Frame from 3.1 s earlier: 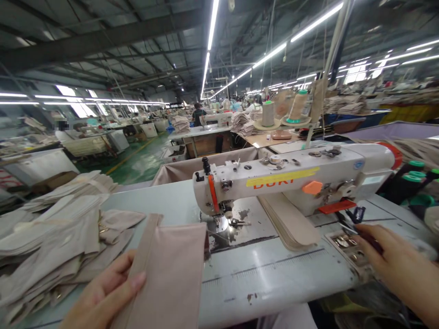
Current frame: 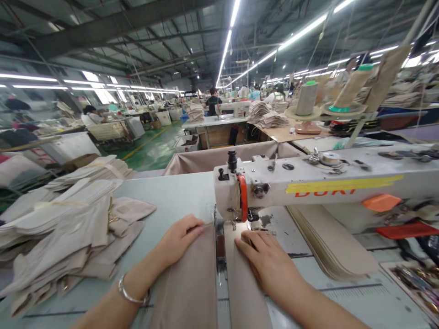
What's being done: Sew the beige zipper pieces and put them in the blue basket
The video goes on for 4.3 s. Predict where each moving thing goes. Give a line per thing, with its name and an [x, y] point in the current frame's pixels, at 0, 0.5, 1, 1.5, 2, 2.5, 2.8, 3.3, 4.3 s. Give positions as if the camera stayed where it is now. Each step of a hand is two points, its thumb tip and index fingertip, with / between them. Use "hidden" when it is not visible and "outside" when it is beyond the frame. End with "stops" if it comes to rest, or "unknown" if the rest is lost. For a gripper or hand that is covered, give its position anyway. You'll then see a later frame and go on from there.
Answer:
beige zipper piece: [189, 285] [217, 283] [219, 283] [219, 281] [217, 265] [216, 264] [217, 256] [214, 236] [209, 207]
beige rounded strip: [243, 279] [250, 280] [252, 281] [252, 279] [251, 279] [250, 276] [249, 269] [243, 251] [242, 231]
left hand: [203, 228]/[206, 232] [228, 231]/[229, 232] [228, 228]/[230, 227] [230, 240]/[237, 237] [229, 290]/[242, 277] unknown

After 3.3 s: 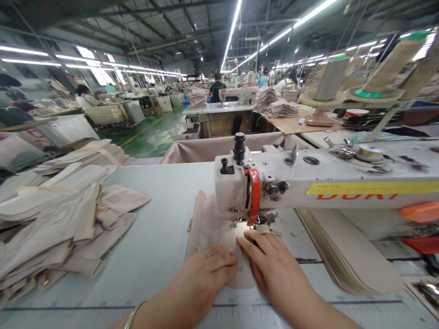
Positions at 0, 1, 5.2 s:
beige zipper piece: [213, 233] [208, 201] hidden
beige rounded strip: [244, 251] [243, 229] hidden
left hand: [226, 278]/[243, 274] [227, 228]/[236, 229] [66, 224]/[55, 180]
right hand: [254, 256]/[239, 240] [256, 255]/[239, 233] [248, 262]/[236, 254]

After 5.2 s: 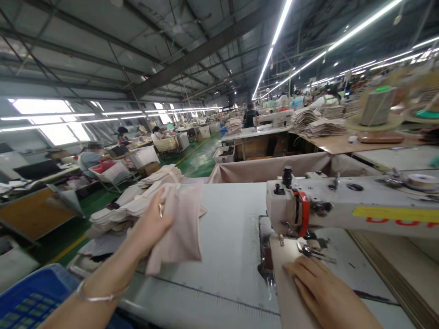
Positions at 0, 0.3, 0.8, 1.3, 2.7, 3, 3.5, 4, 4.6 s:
beige zipper piece: [178, 224] [224, 278] [260, 295] [269, 295] [275, 293] [266, 272] [266, 261] [263, 247] [259, 227]
beige rounded strip: [289, 285] [294, 297] [298, 304] [308, 307] [309, 305] [302, 297] [301, 289] [296, 271] [290, 251]
left hand: [172, 219]/[168, 191] [232, 240]/[238, 233] [255, 247]/[261, 248] [277, 245]/[278, 246] [279, 262]/[289, 255] outside/[299, 324] [292, 323]/[299, 322] [284, 295]/[297, 294] [279, 261]/[290, 264]
right hand: [300, 281]/[286, 271] [299, 275]/[281, 256] [298, 274]/[284, 254] [298, 273]/[285, 248] [305, 276]/[286, 253] stops

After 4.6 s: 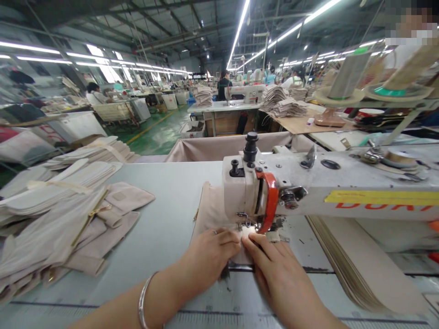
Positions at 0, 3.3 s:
beige zipper piece: [215, 215] [208, 169]
left hand: [234, 251]/[245, 251] [236, 254]/[246, 242]

